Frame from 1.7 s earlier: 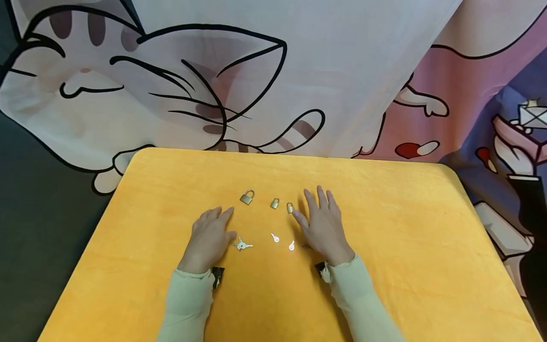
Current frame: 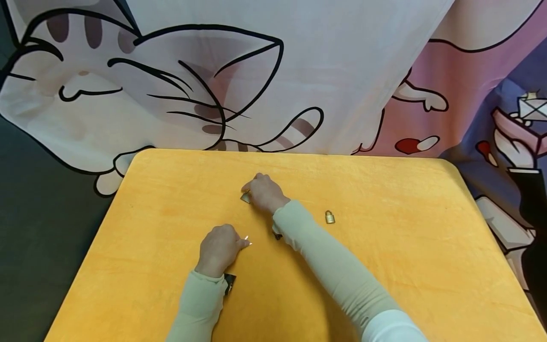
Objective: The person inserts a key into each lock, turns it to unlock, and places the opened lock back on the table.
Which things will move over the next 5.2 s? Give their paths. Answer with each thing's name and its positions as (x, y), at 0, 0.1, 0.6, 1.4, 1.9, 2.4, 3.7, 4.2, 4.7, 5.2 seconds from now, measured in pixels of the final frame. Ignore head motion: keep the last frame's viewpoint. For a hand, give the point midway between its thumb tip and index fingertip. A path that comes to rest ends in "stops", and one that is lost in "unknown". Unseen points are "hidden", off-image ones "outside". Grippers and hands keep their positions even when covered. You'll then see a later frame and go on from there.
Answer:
large brass padlock: (245, 198) (246, 198) (248, 200) (257, 202) (278, 200) (278, 201) (281, 199) (280, 200) stops
bunch of silver keys: (247, 240) (249, 241) (248, 237) (241, 226) (249, 215) (256, 209) (271, 201) (270, 202) stops
left hand: (244, 250) (245, 250) (242, 243) (240, 230) (249, 218) (256, 211) (269, 205) stops
right hand: (245, 195) (245, 195) (249, 202) (255, 204) (274, 203) (276, 204) (279, 198) (277, 199) (275, 203) (275, 204)

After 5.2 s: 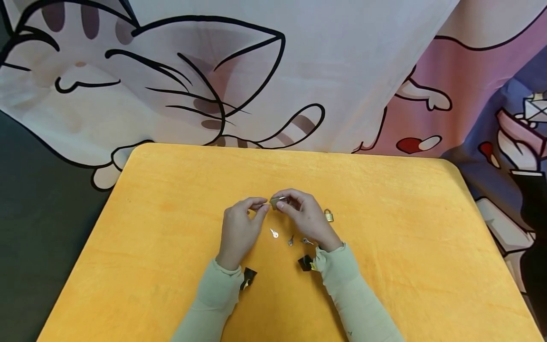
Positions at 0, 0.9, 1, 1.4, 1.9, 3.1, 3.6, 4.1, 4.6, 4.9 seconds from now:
bunch of silver keys: (266, 203) (267, 209) (267, 209) (268, 211) (268, 212) (267, 209) (270, 212) stops

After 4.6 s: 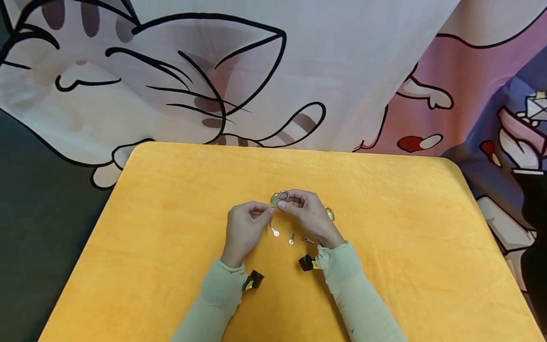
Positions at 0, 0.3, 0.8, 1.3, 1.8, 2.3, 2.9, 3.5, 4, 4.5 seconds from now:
large brass padlock: (278, 199) (277, 199) (275, 200) (275, 200) (275, 200) (275, 200) (274, 199) (267, 201) (251, 200) (242, 199)
bunch of silver keys: (272, 212) (272, 211) (271, 210) (271, 210) (270, 210) (271, 210) (271, 210) (265, 210) (250, 213) (242, 211)
left hand: (272, 210) (273, 211) (273, 212) (273, 213) (272, 214) (271, 215) (275, 213) (266, 214) (242, 206) (230, 207)
right hand: (277, 203) (276, 201) (275, 199) (274, 200) (274, 200) (274, 201) (276, 199) (270, 200) (254, 198) (243, 197)

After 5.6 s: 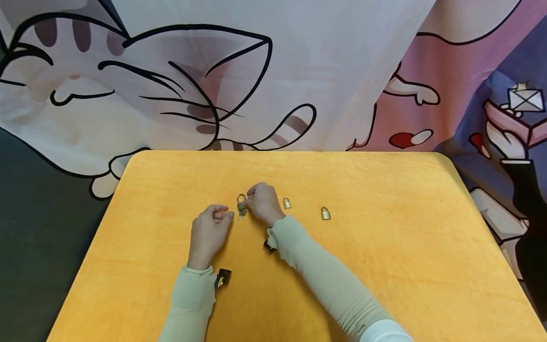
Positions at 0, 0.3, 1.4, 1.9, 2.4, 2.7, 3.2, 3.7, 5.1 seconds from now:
single silver key: (271, 233) (271, 233) (271, 233) (273, 229) (274, 227) (274, 227) (269, 221) (263, 208) (270, 208)
left hand: (229, 212) (231, 212) (271, 241) (270, 240) (274, 237) (274, 237) (267, 226) (262, 211) (269, 210)
right hand: (243, 200) (249, 197) (270, 199) (269, 199) (269, 203) (267, 202) (266, 201) (268, 196) (276, 198)

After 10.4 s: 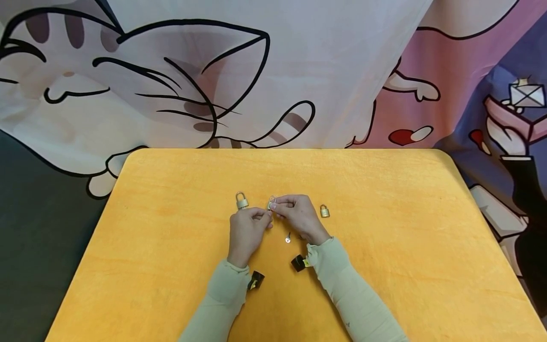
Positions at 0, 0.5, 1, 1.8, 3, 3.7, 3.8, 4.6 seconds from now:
left hand: (271, 215) (270, 215) (271, 216) (273, 222) (268, 235) (270, 235) (270, 234) (282, 237)
right hand: (270, 205) (269, 205) (268, 204) (269, 204) (263, 202) (264, 200) (266, 198) (291, 192)

